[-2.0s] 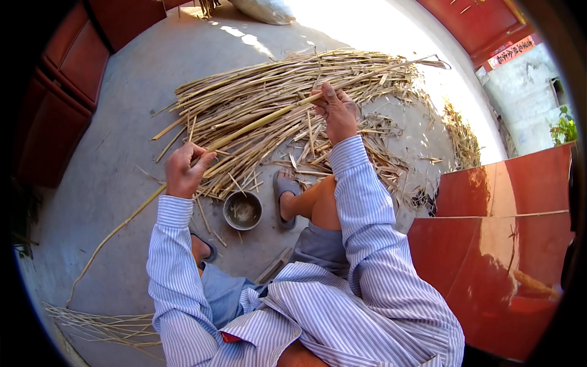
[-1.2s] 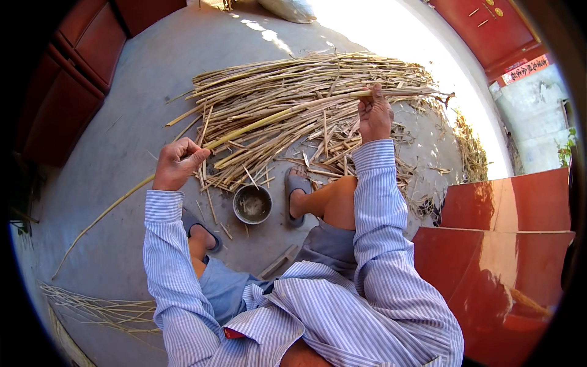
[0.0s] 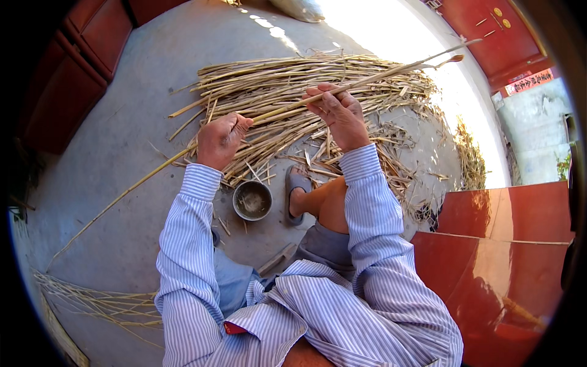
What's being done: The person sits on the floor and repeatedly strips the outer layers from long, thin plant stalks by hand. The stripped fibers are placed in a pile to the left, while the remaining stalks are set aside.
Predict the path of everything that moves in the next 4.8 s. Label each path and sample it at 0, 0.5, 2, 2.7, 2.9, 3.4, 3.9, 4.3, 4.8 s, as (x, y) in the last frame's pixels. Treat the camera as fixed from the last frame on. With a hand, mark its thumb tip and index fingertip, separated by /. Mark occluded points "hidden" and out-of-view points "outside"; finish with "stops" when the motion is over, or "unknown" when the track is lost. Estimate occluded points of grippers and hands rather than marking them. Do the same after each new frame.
long thin yellow stalk: (248, 123) (229, 119) (203, 143) (204, 148) (197, 143) (206, 138) (196, 141) (200, 147) (182, 157)
left hand: (251, 121)/(246, 125) (234, 124)/(222, 124) (197, 146)/(186, 151) (211, 149)/(197, 150) (199, 147)/(185, 148) (226, 136)/(212, 137) (206, 139)/(195, 143) (214, 146)/(200, 147) (186, 159)/(174, 162)
right hand: (330, 90)/(321, 87) (354, 82)/(346, 85) (393, 100)/(386, 101) (355, 91)/(346, 94) (370, 93)/(363, 96) (361, 91)/(355, 93) (352, 100)/(339, 100) (347, 89)/(341, 95) (366, 104)/(354, 111)

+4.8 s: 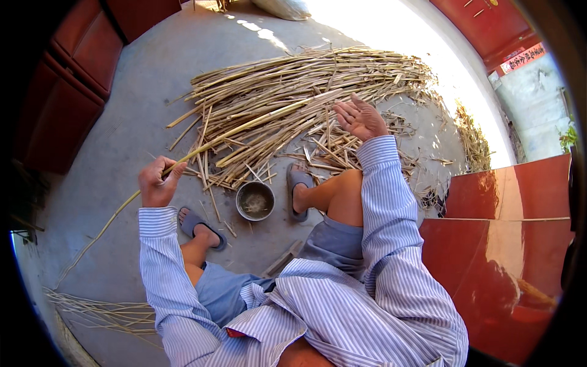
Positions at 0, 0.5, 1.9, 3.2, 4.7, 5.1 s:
long thin yellow stalk: (180, 162) (176, 178) (129, 253) hidden hidden hidden
heap of dry husk scraps: (353, 149) (353, 149) (353, 149) (353, 149) (365, 148) (374, 151)
left hand: (184, 164)/(173, 168) (193, 173)/(179, 174) (130, 255)/(132, 253) (188, 331)/(185, 326) (252, 175)/(253, 165) (255, 216)/(255, 208)
right hand: (355, 93)/(346, 102) (329, 86)/(323, 92) (339, 83)/(329, 81) (367, 110)/(363, 110) (326, 161)/(324, 152) (338, 163)/(341, 161)

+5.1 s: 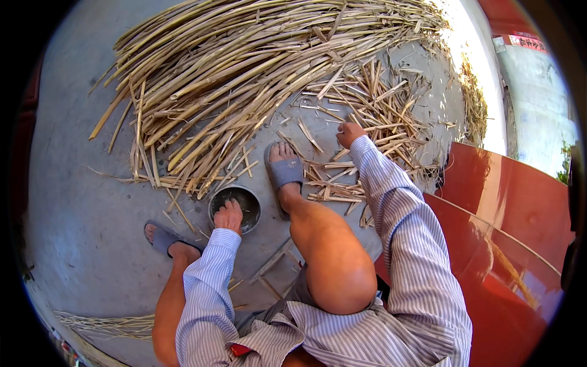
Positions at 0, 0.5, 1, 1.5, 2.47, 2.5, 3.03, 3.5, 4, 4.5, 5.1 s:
long tan stalk with leafy tip: hidden (290, 93) (320, 87) (314, 109) (223, 180) (222, 179) (184, 191) (195, 198) (180, 205) (208, 195) (224, 211)
left hand: (234, 216)/(233, 207) (252, 208)/(248, 208) (254, 186)/(245, 164) (207, 211)/(184, 207) (181, 248)/(154, 236) (197, 245)/(168, 235) (169, 243)/(152, 239) (201, 240)/(173, 236) (158, 269)/(147, 277) (201, 242)/(182, 243) (210, 225)/(197, 226)
right hand: (338, 134)/(341, 130) (293, 90)/(292, 92) (324, 78)/(321, 82) (322, 79)/(310, 85) (266, 112)/(255, 117) (250, 123)/(241, 127) (282, 108)/(280, 115) (243, 141)/(242, 145) (315, 95)/(304, 98) (303, 107)/(293, 118) (297, 158)/(276, 158)

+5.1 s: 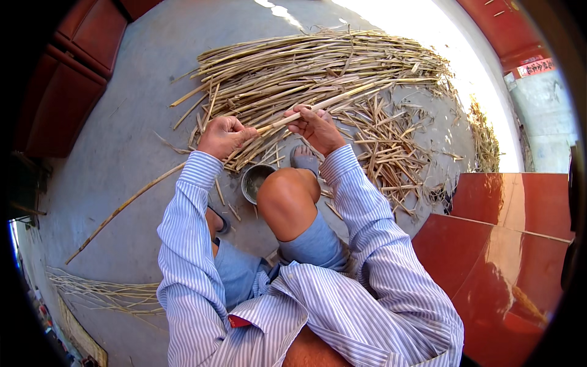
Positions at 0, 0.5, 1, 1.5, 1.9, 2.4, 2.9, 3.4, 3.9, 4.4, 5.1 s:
long tan stalk with leafy tip: (263, 129) (263, 137) (247, 124) (250, 126) (239, 132) (229, 121) (245, 116) (223, 125) (225, 122) (242, 118) (250, 118)
left hand: (255, 130)/(245, 137) (269, 139)/(260, 137) (244, 131)/(233, 126) (256, 126)/(248, 125) (217, 103)/(203, 101) (226, 127)/(216, 126) (246, 119)/(238, 117) (214, 134)/(207, 131) (203, 141)/(199, 136) (234, 125)/(227, 126) (242, 125)/(228, 131)
right hand: (305, 107)/(295, 109) (302, 110)/(296, 115) (329, 86)/(322, 91) (318, 93)/(312, 96) (289, 102)/(286, 106) (313, 86)/(307, 89) (283, 107)/(280, 112) (352, 94)/(340, 92) (327, 90)/(321, 92) (288, 94)/(283, 95) (297, 91)/(292, 92)

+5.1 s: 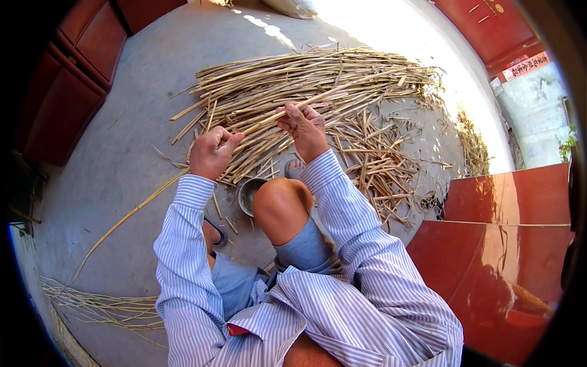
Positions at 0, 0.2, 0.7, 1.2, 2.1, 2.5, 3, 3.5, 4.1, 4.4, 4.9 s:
long tan stalk with leafy tip: (249, 129) (257, 129) (253, 123) (261, 127) (246, 133) (263, 138) (249, 138) (211, 123) (218, 109) (231, 103) (212, 127)
long green leaf with sheath: hidden hidden hidden hidden hidden hidden hidden hidden (347, 55) (349, 54) (165, 72)
left hand: (242, 136)/(229, 142) (242, 139)/(231, 150) (246, 136)/(232, 138) (253, 138)/(243, 136) (237, 141)/(228, 146) (235, 154)/(225, 159) (231, 148)/(224, 144) (193, 139)/(187, 143) (223, 115)/(215, 108) (232, 108)/(223, 104) (134, 130)/(126, 131)
right hand: (292, 105)/(288, 106) (294, 105)/(287, 102) (312, 93)/(307, 98) (301, 112)/(297, 113) (375, 115)/(381, 107) (370, 95)/(364, 89) (342, 92)/(338, 95) (317, 83)/(311, 67) (262, 83)/(256, 83) (271, 78)/(264, 80) (295, 73)/(291, 73)

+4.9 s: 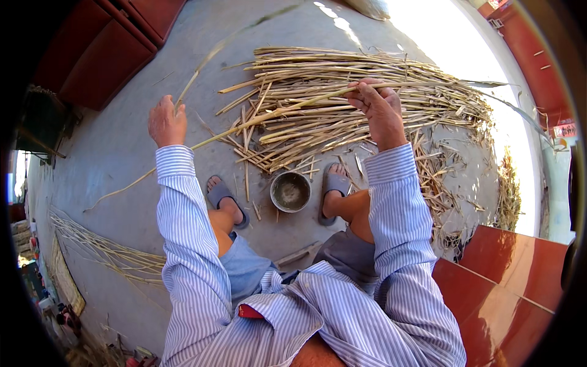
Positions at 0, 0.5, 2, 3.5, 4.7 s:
long tan stalk with leafy tip: (261, 117) (283, 100) (253, 105) (240, 121) (273, 108)
pale green leaf with sheath: hidden hidden (400, 68) (225, 73) (290, 117)
left hand: (177, 101)/(167, 99) (253, 112)/(249, 107) (257, 110)/(251, 106) (178, 93)/(173, 97) (274, 111)/(264, 111)
right hand: (363, 82)/(358, 80) (350, 71)/(345, 73) (325, 79)/(317, 80) (328, 83)/(322, 87) (321, 75)/(319, 87)

